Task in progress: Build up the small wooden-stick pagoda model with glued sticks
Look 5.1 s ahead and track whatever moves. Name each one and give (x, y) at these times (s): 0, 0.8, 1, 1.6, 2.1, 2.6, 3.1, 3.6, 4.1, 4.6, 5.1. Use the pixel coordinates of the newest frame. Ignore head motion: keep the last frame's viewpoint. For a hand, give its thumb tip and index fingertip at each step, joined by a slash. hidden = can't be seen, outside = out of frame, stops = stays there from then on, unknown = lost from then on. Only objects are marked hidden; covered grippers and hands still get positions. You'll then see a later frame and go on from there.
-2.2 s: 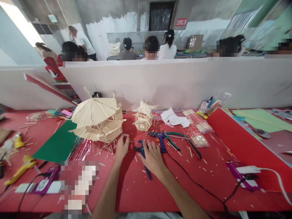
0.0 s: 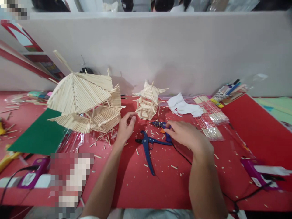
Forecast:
blue hot glue gun: (164, 127) (166, 126) (168, 123) (165, 130) (166, 132) (175, 126) (177, 125) (173, 127) stops
short wooden stick: (136, 114) (137, 112) (137, 114) (146, 122) (151, 127) (154, 126) (153, 127) (150, 125) stops
left hand: (135, 117)/(138, 115) (135, 115)/(138, 113) (137, 117)/(138, 116) (145, 123)/(145, 125) (151, 128)/(151, 131) (154, 128)/(154, 130) (156, 128)/(155, 128) (152, 126)/(150, 126) (152, 126)/(149, 126) (151, 126)/(148, 126) (149, 125)/(148, 126)
right hand: (166, 130)/(167, 129) (166, 130)/(169, 134) (170, 129)/(170, 132) (164, 135)/(168, 143) (166, 137)/(170, 144) (175, 129)/(169, 134) (177, 127)/(171, 134) (170, 128)/(170, 137) (169, 128)/(170, 137) (169, 128)/(167, 135) (168, 129)/(171, 138)

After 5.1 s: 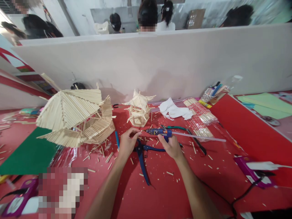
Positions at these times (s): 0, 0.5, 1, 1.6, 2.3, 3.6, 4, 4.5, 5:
short wooden stick: (140, 132) (140, 132) (140, 131) (140, 132) (133, 131) (127, 121) (127, 124) (125, 122) (127, 120)
left hand: (140, 133)/(140, 133) (139, 133)/(140, 133) (140, 131)/(139, 132) (140, 131)/(139, 133) (132, 131)/(132, 131) (127, 124)/(126, 125) (126, 124)/(125, 125) (123, 123)/(124, 124) (124, 122)/(125, 123)
right hand: (159, 135)/(163, 144) (158, 135)/(160, 142) (159, 134)/(160, 142) (160, 138)/(163, 140) (161, 140)/(163, 139) (134, 118)/(128, 121) (130, 117)/(129, 121) (131, 117)/(128, 120) (137, 117)/(130, 120)

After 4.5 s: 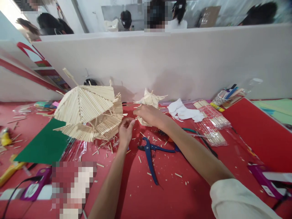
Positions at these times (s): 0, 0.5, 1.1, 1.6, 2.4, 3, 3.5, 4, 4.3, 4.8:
short wooden stick: (135, 120) (137, 118) (137, 118) (137, 118) (137, 118) (137, 117) (139, 117) stops
right hand: (142, 115)/(138, 118) (149, 116)/(141, 118) (143, 116)/(140, 118) (142, 115)/(139, 117) (141, 116)/(139, 118) (147, 114)/(143, 117) (170, 120)/(165, 124) stops

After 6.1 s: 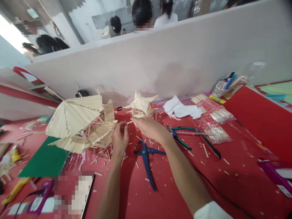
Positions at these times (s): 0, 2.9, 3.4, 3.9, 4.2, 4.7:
left hand: (127, 126)/(126, 124) (134, 138)/(135, 138) (132, 139)/(134, 138) (129, 168)/(133, 163) (113, 198)/(125, 189) (131, 178)/(133, 175)

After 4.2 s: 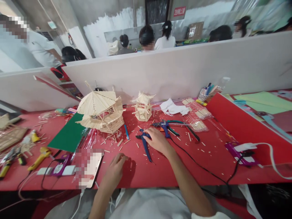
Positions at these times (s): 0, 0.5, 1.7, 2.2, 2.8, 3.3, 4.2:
left hand: (120, 163)/(129, 159) (134, 151)/(135, 151) (121, 149)/(123, 149) (129, 149)/(131, 149) (138, 143)/(138, 140) (135, 140)/(135, 142) (133, 140)/(133, 132)
right hand: (145, 136)/(143, 133) (141, 143)/(142, 131) (142, 143)/(141, 133) (138, 147)/(137, 144) (139, 144)/(137, 142) (137, 141)/(135, 137) (143, 136)/(138, 135)

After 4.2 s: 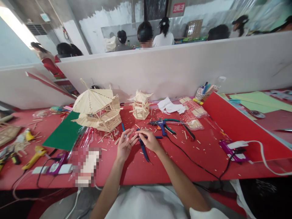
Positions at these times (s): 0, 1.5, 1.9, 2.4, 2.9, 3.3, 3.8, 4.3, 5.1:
left hand: (129, 138)/(130, 130) (117, 138)/(130, 129) (117, 139)/(130, 130) (128, 120)/(127, 116) (131, 112)/(131, 108) stops
right hand: (139, 134)/(135, 133) (135, 138)/(138, 138) (139, 135)/(136, 138) (137, 135)/(136, 140) stops

